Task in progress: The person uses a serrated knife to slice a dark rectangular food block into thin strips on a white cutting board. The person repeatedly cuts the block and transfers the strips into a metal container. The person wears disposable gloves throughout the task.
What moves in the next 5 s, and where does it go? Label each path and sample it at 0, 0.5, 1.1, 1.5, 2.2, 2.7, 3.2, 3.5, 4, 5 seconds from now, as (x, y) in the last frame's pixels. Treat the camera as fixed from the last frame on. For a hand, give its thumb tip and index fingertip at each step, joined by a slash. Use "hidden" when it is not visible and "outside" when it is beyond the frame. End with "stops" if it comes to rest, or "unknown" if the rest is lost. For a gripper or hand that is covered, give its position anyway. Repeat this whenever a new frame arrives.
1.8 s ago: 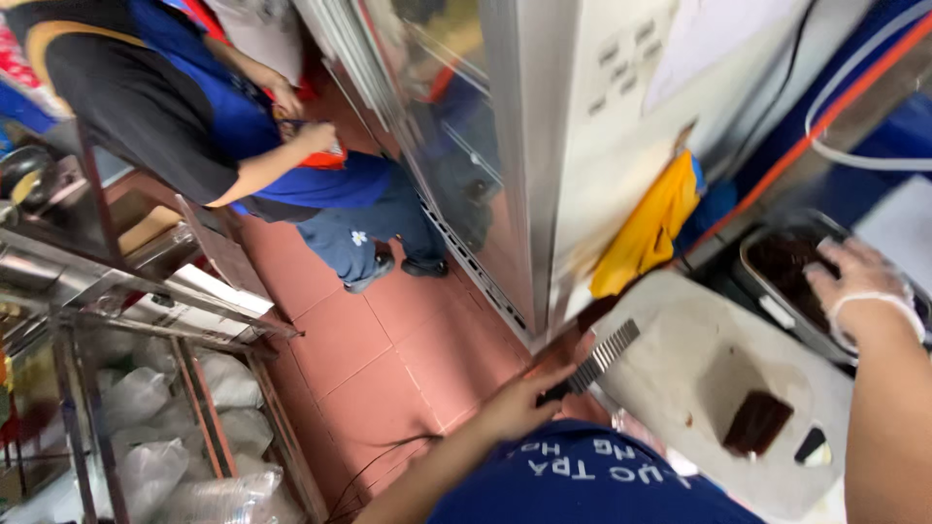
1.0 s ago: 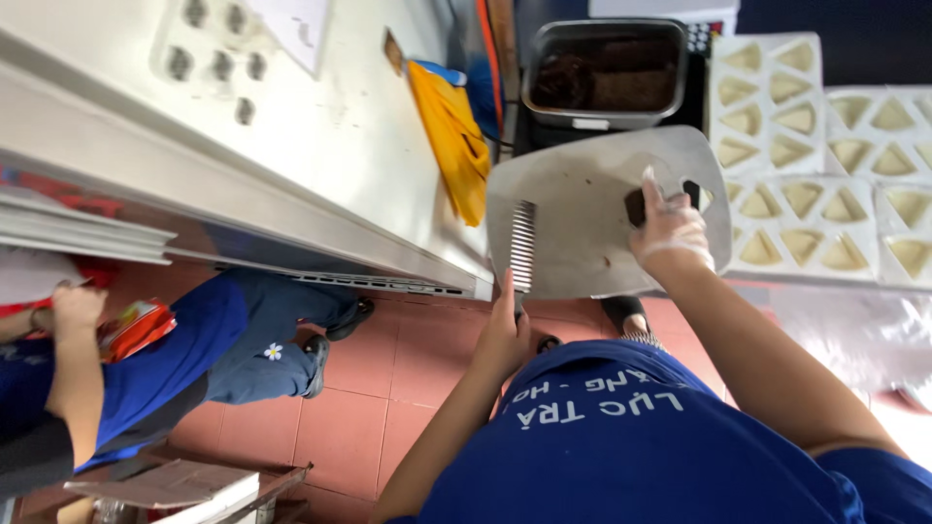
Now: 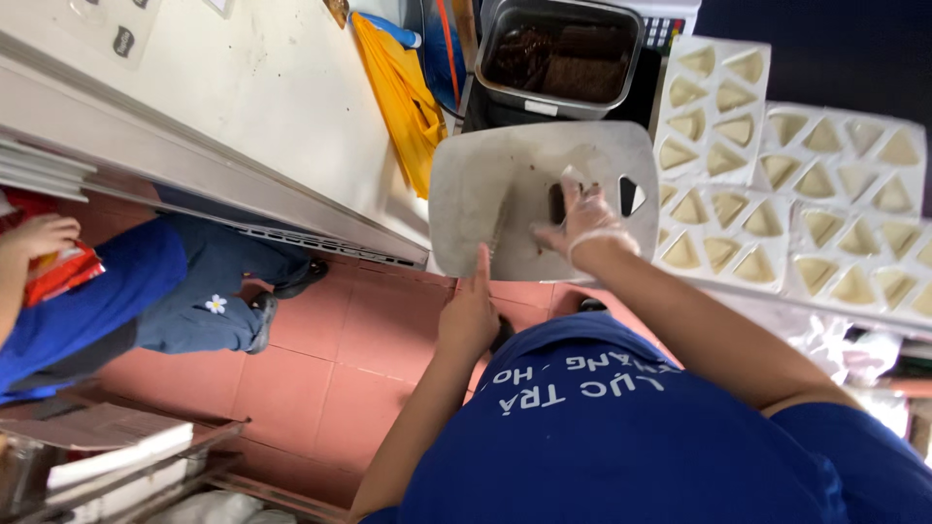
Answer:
serrated knife with black handle: (499, 226) (520, 222) (533, 218) (532, 216) (503, 205) stops
dark rectangular jelly block: (564, 202) (545, 210) (545, 210) (545, 210) (548, 207) (547, 192) stops
left hand: (486, 299)/(478, 240) (535, 305)/(513, 245) (543, 310)/(526, 250) (540, 298)/(527, 239) (509, 295)/(496, 239) (503, 290)/(492, 235) (507, 284)/(497, 228) (510, 288)/(496, 235) (512, 287)/(498, 233) (513, 283)/(499, 227)
right hand: (540, 230)/(574, 170) (568, 212)/(562, 181) (544, 231)/(543, 184) (540, 238)/(546, 184) (534, 248)/(530, 208) (540, 247)/(534, 232) stops

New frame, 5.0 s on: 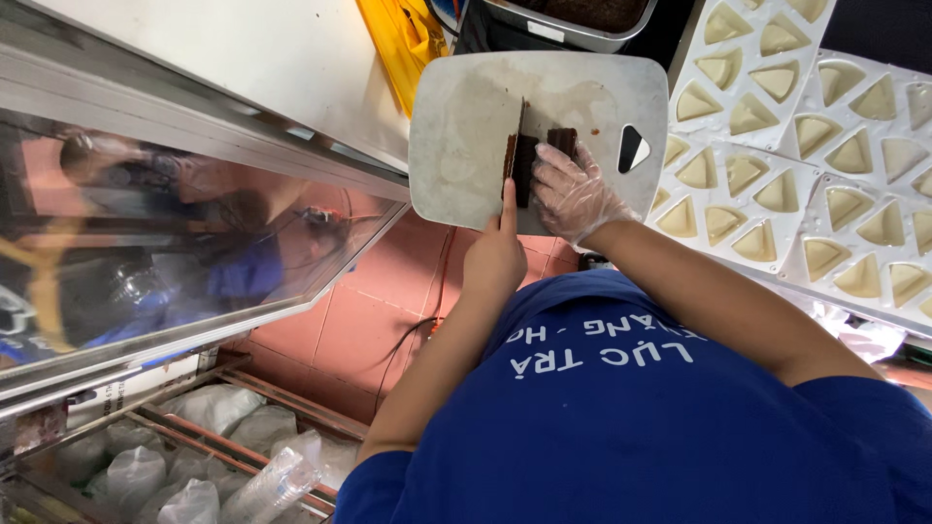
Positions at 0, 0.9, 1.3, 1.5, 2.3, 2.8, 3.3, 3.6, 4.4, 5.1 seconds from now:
serrated knife with black handle: (515, 148) (519, 147) (522, 142) (523, 140) (525, 141) (524, 138) (529, 141) (531, 142) (483, 177) (543, 33)
dark ridged jelly slice: (520, 169) (520, 169) (520, 169) (520, 169) (520, 169) (520, 169) (520, 169) (520, 169) (530, 152) (552, 33)
left hand: (511, 242)/(503, 180) (514, 242)/(504, 179) (514, 239)/(508, 175) (511, 241)/(506, 176) (515, 244)/(509, 180) (516, 237)/(509, 175) (519, 241)/(514, 177) (519, 239)/(517, 175) (486, 245)/(468, 202) (543, 142)/(524, 81)
right hand: (544, 209)/(536, 185) (542, 210)/(535, 186) (542, 210)/(536, 186) (541, 208)/(536, 183) (540, 216)/(532, 174) (542, 215)/(531, 175) (541, 213)/(525, 172) (539, 212)/(525, 170) (500, 167)/(532, 115) (559, 28)/outside

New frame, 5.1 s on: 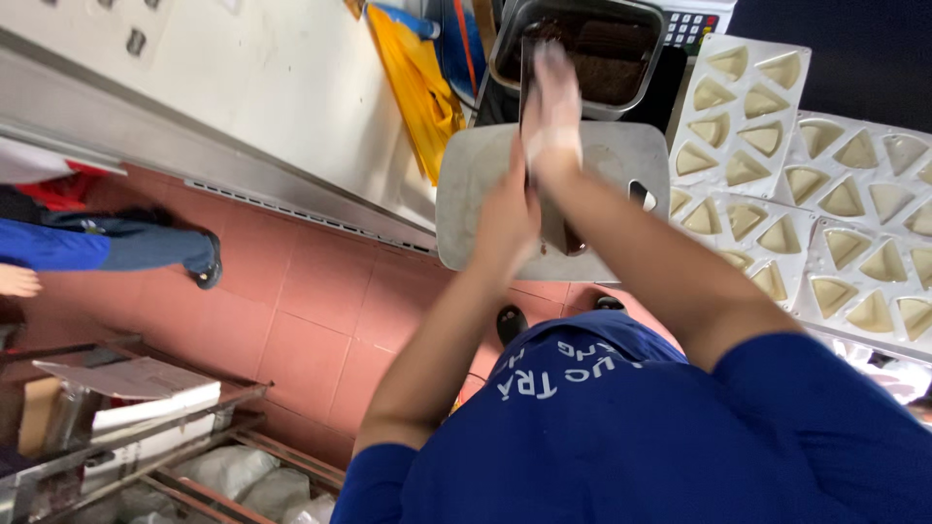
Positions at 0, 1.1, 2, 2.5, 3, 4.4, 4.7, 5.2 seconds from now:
serrated knife with black handle: (524, 99) (526, 225) (500, 211) (511, 201) (512, 200) (495, 208) (525, 216) (517, 210)
left hand: (532, 188)/(511, 138) (540, 320)/(520, 267) (506, 286)/(493, 244) (511, 288)/(504, 234) (514, 288)/(505, 233) (497, 298)/(487, 243) (529, 312)/(515, 253) (519, 288)/(505, 241)
right hand: (538, 94)/(538, 56) (553, 238)/(540, 195) (541, 263)/(530, 203) (537, 260)/(533, 196) (537, 259)/(533, 196) (542, 240)/(537, 194) (541, 245)/(538, 195) (540, 251)/(531, 198)

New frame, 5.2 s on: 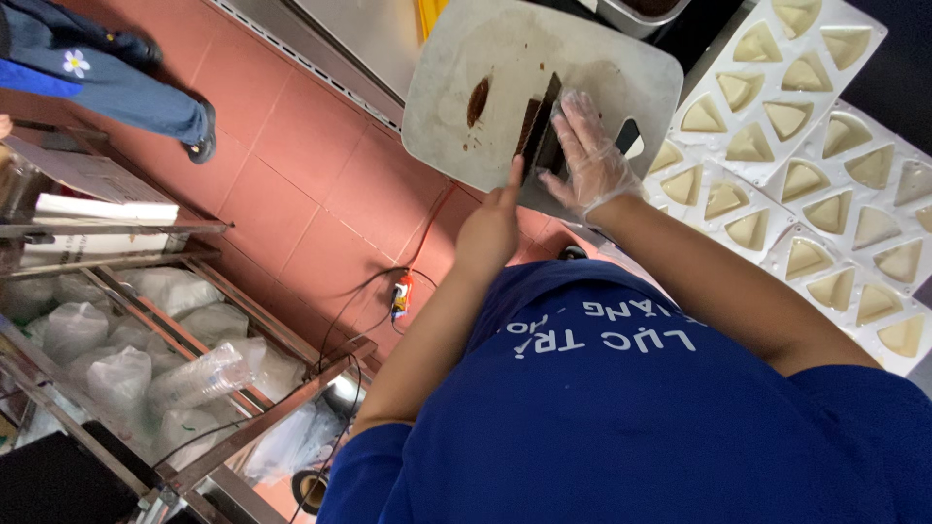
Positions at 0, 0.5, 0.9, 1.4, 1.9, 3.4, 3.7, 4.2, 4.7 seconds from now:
serrated knife with black handle: (537, 125) (527, 120) (529, 114) (533, 108) (522, 103) outside outside (529, 45) (561, 27)
left hand: (512, 212)/(515, 156) (501, 214)/(509, 152) (502, 213)/(511, 152) (505, 208)/(514, 144) (497, 201)/(501, 142) outside (509, 31)/outside (469, 156)/(509, 103) (496, 143)/(542, 85)
right hand: (546, 179)/(557, 116) (542, 184)/(556, 115) (542, 183)/(557, 117) (541, 183)/(556, 117) (538, 186)/(546, 122) outside (639, 26)/(648, 25) (549, 178)/(562, 114) (591, 56)/(558, 40)

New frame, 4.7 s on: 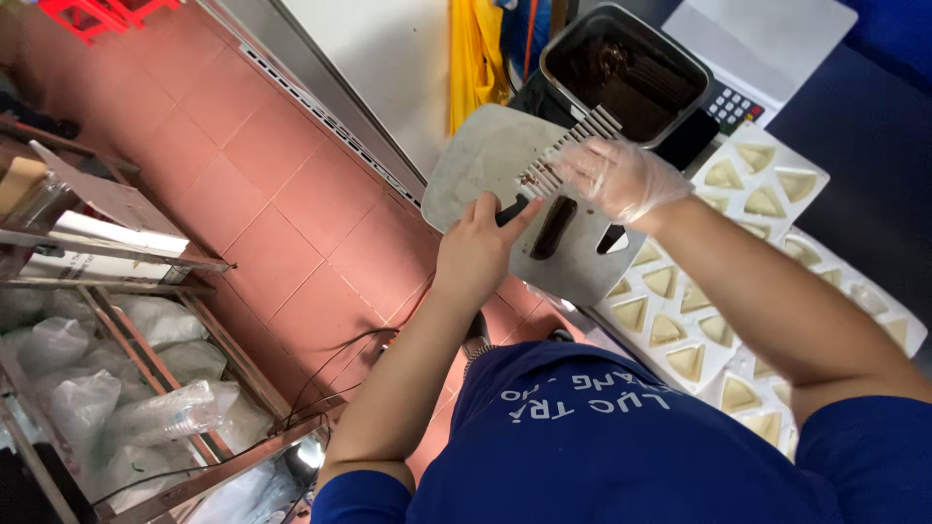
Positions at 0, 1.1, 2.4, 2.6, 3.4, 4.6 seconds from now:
serrated knife with black handle: (561, 160) (546, 224) (540, 211) (518, 194) (527, 194) (538, 186)
left hand: (498, 237)/(541, 199) (512, 311)/(518, 259) (499, 284)/(513, 236) (480, 267)/(492, 221) (479, 270)/(503, 220) (493, 260)/(514, 210)
right hand: (583, 182)/(557, 166) (565, 243)/(577, 205) (542, 259)/(548, 217) (542, 260)/(547, 217) (546, 254)/(556, 214) (546, 255)/(557, 213)

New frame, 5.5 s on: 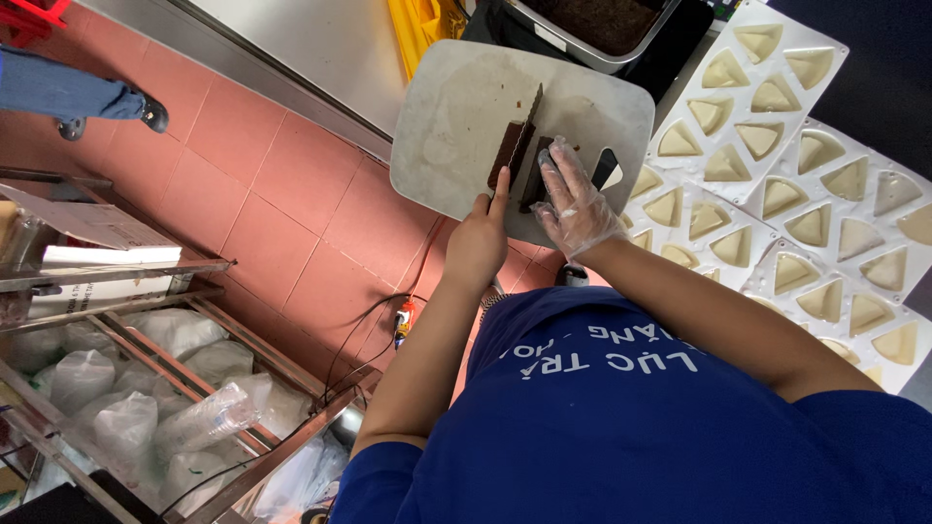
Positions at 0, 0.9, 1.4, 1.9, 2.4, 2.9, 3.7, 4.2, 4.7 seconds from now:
serrated knife with black handle: (523, 134) (497, 140) outside (524, 179) (522, 176) (526, 164) (491, 147) (494, 146) (499, 143)
dark ridged jelly slice: (510, 153) (507, 130) hidden hidden hidden hidden hidden hidden hidden
left hand: (491, 225)/(500, 168) (483, 216)/(473, 167) (498, 114)/(516, 28) (496, 282)/(498, 224) (499, 278)/(500, 222) (503, 263)/(505, 204) (457, 245)/(467, 186) (460, 238)/(470, 183) (465, 234)/(474, 176)
right hand: (543, 209)/(545, 161) (511, 185)/(528, 149) (628, 61)/(634, 62) (534, 204)/(545, 154) (551, 188)/(543, 151) (529, 207)/(530, 161) (519, 227)/(520, 174) stops

